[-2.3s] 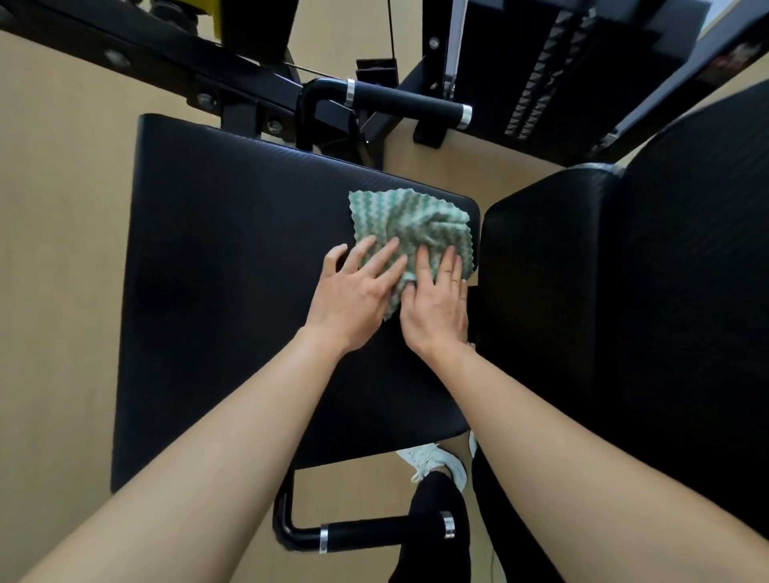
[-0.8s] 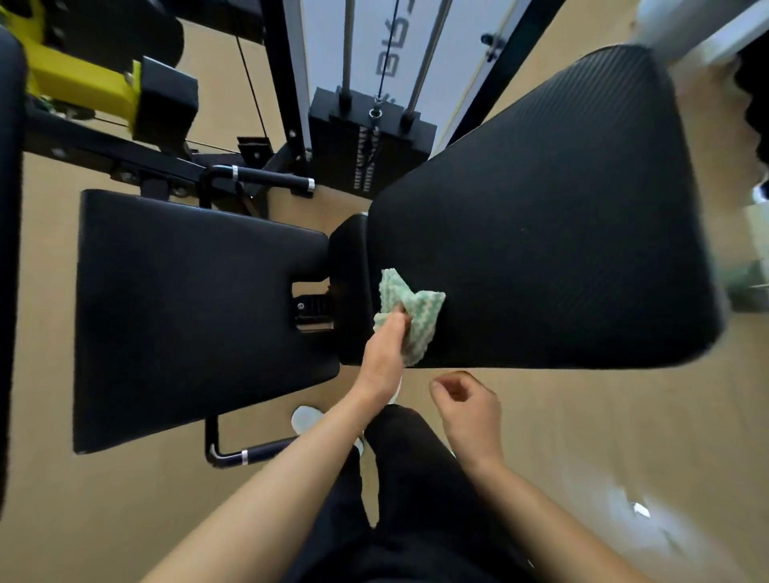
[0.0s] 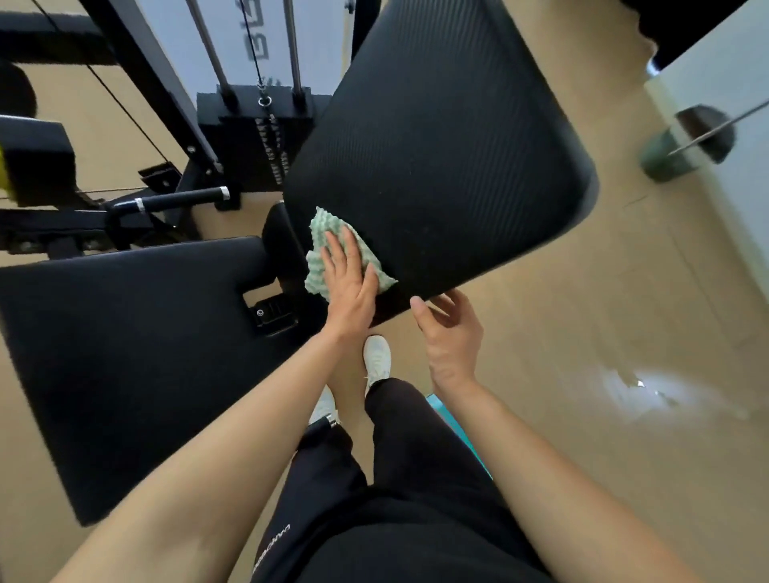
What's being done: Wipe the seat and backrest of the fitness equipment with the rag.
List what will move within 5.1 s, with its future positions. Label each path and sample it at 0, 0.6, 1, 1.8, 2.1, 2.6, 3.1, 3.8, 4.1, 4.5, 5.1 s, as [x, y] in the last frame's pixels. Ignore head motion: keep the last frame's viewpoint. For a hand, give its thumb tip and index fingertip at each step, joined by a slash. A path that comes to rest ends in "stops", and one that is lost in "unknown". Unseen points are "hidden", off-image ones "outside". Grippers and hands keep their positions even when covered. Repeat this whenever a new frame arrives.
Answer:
green and white striped rag: [339, 257] [349, 247] [375, 191] [407, 183] [422, 176] [468, 190] [432, 78] [494, 102] [514, 101] [518, 32] outside
left hand: [372, 262]/[341, 229] [383, 259]/[353, 222] [414, 214]/[382, 167] [447, 197]/[428, 137] [461, 170]/[403, 132] [505, 226]/[512, 164] [466, 60]/[427, 11] [506, 120]/[519, 63] [478, 78]/[477, 18] [537, 87]/[548, 67] outside
right hand: [415, 299]/[434, 287] [462, 273]/[491, 249] [478, 265]/[502, 240] [543, 206]/[556, 195] [543, 188]/[556, 173] [587, 166]/[569, 170] [581, 167]/[564, 167] [532, 131]/[544, 128] [570, 73]/[579, 91] [548, 88]/[554, 58] [448, 47]/outside

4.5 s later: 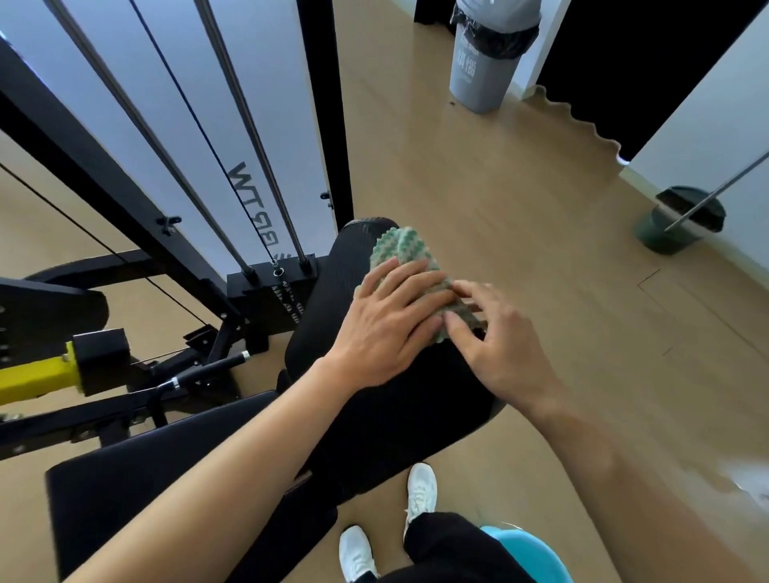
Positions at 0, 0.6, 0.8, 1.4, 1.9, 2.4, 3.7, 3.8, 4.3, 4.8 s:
green and white striped rag: [415, 274] [370, 235] [384, 233] [464, 363] [335, 258] [410, 395] [349, 375] [320, 356] [352, 428] [287, 366]
left hand: [436, 310]/[448, 286] [364, 201]/[379, 213] [369, 229]/[380, 214] [485, 431]/[508, 397] [354, 279]/[331, 250] [442, 443]/[421, 396] [381, 400]/[378, 378] [349, 372]/[350, 362] [392, 445]/[382, 411] [308, 385]/[305, 373]
right hand: [443, 312]/[448, 283] [373, 280]/[396, 212] [388, 311]/[416, 238] [508, 362]/[480, 354] [421, 354]/[428, 293] [427, 348]/[431, 292] [433, 348]/[440, 301] [430, 345]/[440, 298] [427, 379]/[420, 335] [364, 440]/[346, 394]

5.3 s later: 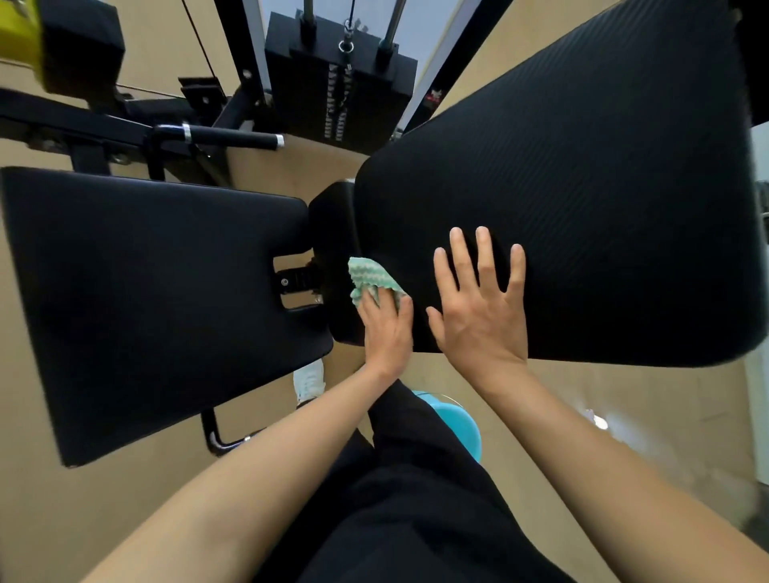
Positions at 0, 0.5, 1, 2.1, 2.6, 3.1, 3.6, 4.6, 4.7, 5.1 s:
green and white striped rag: [374, 280] [385, 155] [577, 21] [322, 201] [334, 202] [337, 189] [357, 308] [315, 310] [318, 318] [281, 272]
left hand: [401, 308]/[399, 301] [380, 149]/[393, 165] [556, 54]/[559, 37] [322, 183]/[335, 194] [360, 230]/[343, 207] [357, 220]/[357, 197] [360, 343]/[369, 320] [305, 304]/[317, 301] [312, 317]/[322, 315] [270, 264]/[276, 263]
right hand: [440, 303]/[451, 244] [438, 295]/[447, 242] [447, 307]/[449, 251] [360, 266]/[351, 214] [354, 255]/[355, 216] [391, 282]/[380, 237] [386, 284]/[380, 240] [322, 304]/[324, 305] [331, 304]/[341, 301] [385, 295]/[381, 285]

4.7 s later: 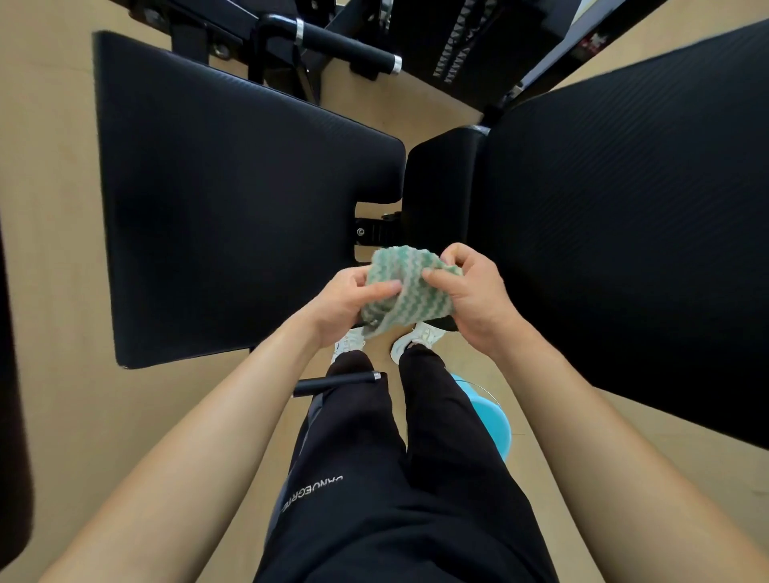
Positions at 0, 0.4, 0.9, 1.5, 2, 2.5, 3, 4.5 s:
green and white striped rag: [406, 287] [371, 222] [427, 220] [432, 251] [410, 216] [414, 287] [435, 285] [473, 391]
left hand: [399, 284]/[407, 284] [362, 210]/[367, 210] [452, 239]/[441, 213] [466, 277]/[448, 238] [418, 220]/[401, 211] [440, 294]/[420, 278] [471, 327]/[441, 261] [480, 386]/[487, 377]
right hand: [425, 276]/[442, 277] [494, 281]/[492, 268] [496, 287]/[500, 255] [496, 273]/[501, 254] [492, 289]/[499, 269] [512, 361]/[511, 333] [538, 366]/[532, 329] [475, 397]/[478, 380]

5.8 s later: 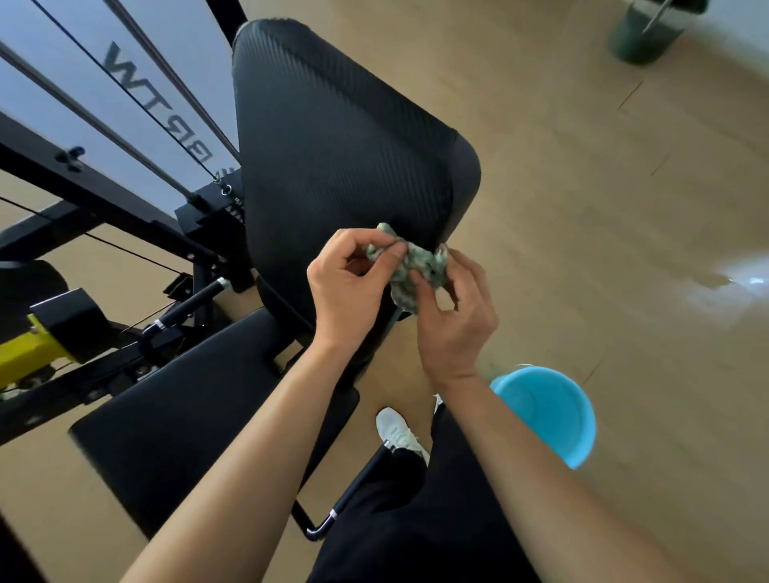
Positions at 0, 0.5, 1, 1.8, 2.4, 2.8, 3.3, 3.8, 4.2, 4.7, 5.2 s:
green and white striped rag: [410, 266] [425, 261] [398, 272] [394, 314] [374, 342] [367, 361] [352, 363] [346, 361] [365, 374] [356, 387] [361, 379]
left hand: [397, 245]/[389, 238] [381, 254]/[389, 234] [370, 264]/[357, 215] [388, 343]/[368, 318] [364, 350]/[360, 344] [353, 374]/[351, 368] [350, 367]/[341, 357] [338, 360]/[335, 352] [349, 379]/[347, 380] [348, 393]/[343, 391] [349, 390]/[346, 385]
right hand: [427, 272]/[447, 255] [409, 259]/[468, 223] [389, 270]/[454, 235] [388, 316]/[418, 303] [369, 348]/[378, 345] [358, 373]/[365, 363] [373, 363]/[370, 345] [360, 366]/[362, 361] [364, 387]/[367, 375] [358, 393]/[362, 382] [361, 387]/[361, 378]

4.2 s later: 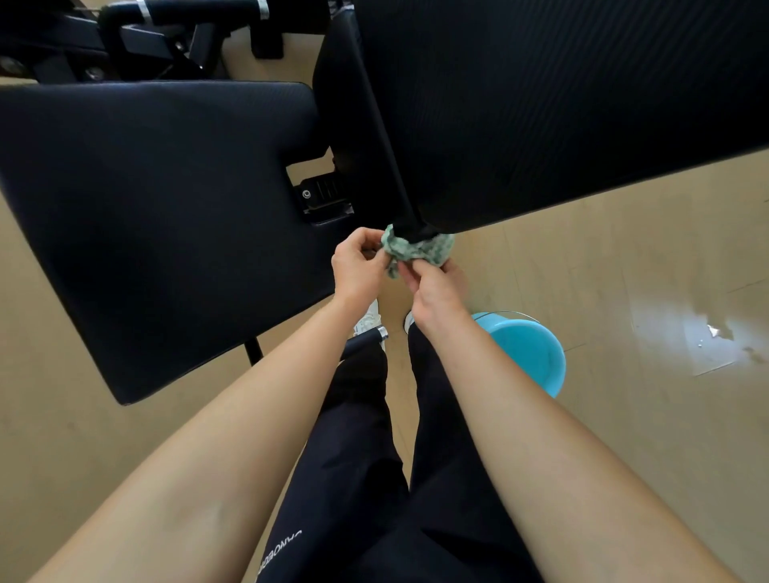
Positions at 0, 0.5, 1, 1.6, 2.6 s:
green and white striped rag: [416, 248] [382, 254] [399, 250] [452, 284] [582, 487]
left hand: [393, 244]/[390, 242] [368, 256]/[364, 251] [379, 254]/[377, 247] [430, 280]/[422, 266] [557, 499]/[556, 493]
right hand: [407, 262]/[417, 250] [383, 263]/[391, 253] [395, 259]/[400, 249] [456, 284]/[459, 276] [584, 494]/[582, 482]

